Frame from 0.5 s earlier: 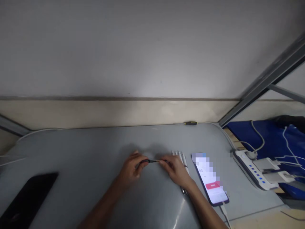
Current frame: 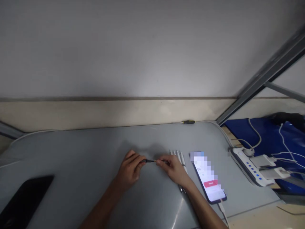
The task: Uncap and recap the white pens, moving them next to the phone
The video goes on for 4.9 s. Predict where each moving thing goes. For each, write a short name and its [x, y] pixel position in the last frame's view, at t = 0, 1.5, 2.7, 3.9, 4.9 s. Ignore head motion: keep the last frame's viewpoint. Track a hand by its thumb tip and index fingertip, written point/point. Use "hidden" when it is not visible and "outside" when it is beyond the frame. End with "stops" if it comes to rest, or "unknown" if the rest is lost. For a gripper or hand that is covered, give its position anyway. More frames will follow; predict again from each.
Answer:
dark gray pen: [153, 161] [170, 162] [172, 171] [164, 170] [166, 166]
left hand: [145, 161]/[147, 162] [144, 160]/[145, 160] [144, 156]/[146, 158] [145, 158]/[145, 159] [153, 165]/[152, 166]
right hand: [157, 161]/[158, 169] [171, 150]/[170, 140] [172, 160]/[172, 150] [162, 161]/[159, 153] [171, 167]/[175, 154]

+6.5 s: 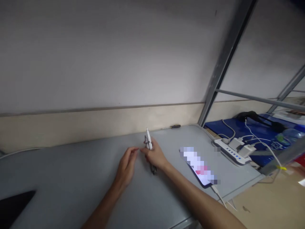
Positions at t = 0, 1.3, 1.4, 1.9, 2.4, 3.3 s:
bunch of white pens: [150, 148] [143, 146] [141, 148] [138, 150] [136, 153] [135, 153]
left hand: [137, 152]/[140, 150] [142, 148]/[145, 146] [139, 150]/[143, 148] [143, 157]/[145, 155] unknown
right hand: [142, 150]/[145, 144] [134, 158]/[145, 136] [134, 159]/[143, 137] [134, 163]/[139, 141] [134, 164]/[140, 141] [132, 165]/[140, 142]

